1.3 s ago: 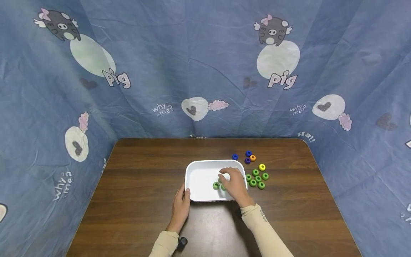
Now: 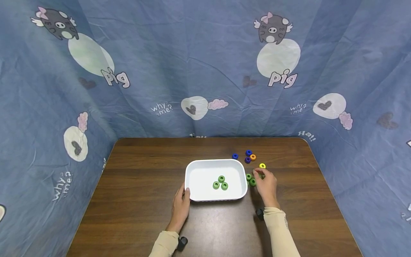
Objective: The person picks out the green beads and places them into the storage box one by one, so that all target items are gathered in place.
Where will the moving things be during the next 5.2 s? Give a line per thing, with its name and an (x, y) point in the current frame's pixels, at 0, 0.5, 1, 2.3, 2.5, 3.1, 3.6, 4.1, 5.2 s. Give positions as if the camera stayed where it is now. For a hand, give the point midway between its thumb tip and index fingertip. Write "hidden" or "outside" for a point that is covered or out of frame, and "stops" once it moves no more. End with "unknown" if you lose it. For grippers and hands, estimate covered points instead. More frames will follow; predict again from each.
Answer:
green bead: hidden hidden hidden (263, 187) (264, 187) (264, 187) (263, 186) (261, 180) (258, 172)
right hand: (248, 170) (253, 174) (254, 177) (253, 185) (254, 185) (255, 186) (255, 185) (254, 179) (249, 171)

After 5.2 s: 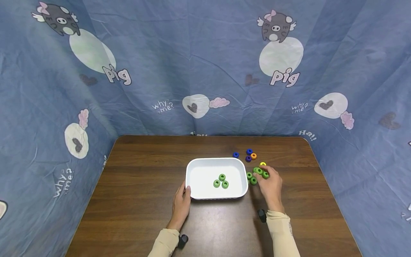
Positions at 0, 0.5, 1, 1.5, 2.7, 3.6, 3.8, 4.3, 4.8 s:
green bead: (259, 171) (248, 171) (239, 172) (233, 173) (228, 176) (226, 177) stops
right hand: (250, 169) (240, 170) (231, 171) (224, 172) (221, 176) (219, 178) stops

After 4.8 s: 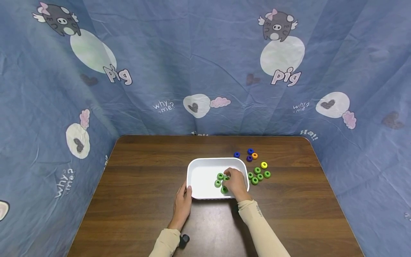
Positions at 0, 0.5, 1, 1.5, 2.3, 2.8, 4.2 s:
right hand: (218, 178) (221, 169) (235, 161) (245, 162) (250, 171) (250, 172) (247, 179)

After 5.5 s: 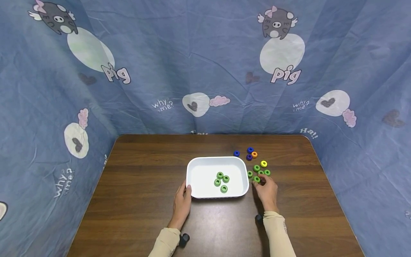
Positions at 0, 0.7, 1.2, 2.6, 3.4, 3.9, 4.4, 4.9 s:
green bead: (256, 179) (261, 174) (258, 172) (240, 173) (232, 177) (230, 179) stops
right hand: (249, 178) (254, 173) (250, 171) (233, 172) (225, 176) (224, 179) (223, 181) (223, 183)

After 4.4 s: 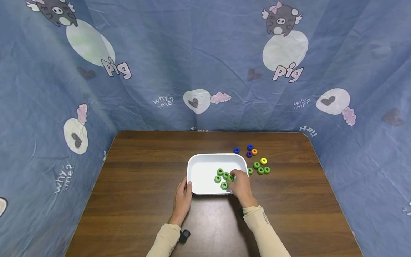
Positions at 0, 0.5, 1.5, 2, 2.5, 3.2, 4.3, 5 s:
right hand: (223, 178) (223, 180) (222, 179) (233, 164) (243, 173) (240, 177) stops

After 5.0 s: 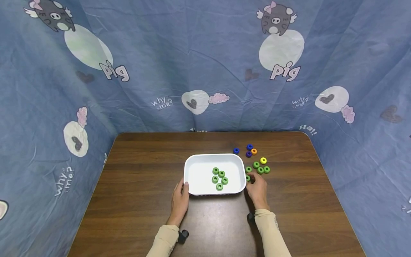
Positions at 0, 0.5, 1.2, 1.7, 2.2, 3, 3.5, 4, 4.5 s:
green bead: (248, 178) (249, 176) (252, 169) (245, 167) (235, 168) (228, 172) (228, 173) (224, 173) (222, 174)
right hand: (240, 177) (242, 176) (244, 169) (238, 167) (227, 167) (221, 171) (220, 172) (217, 173) (215, 174)

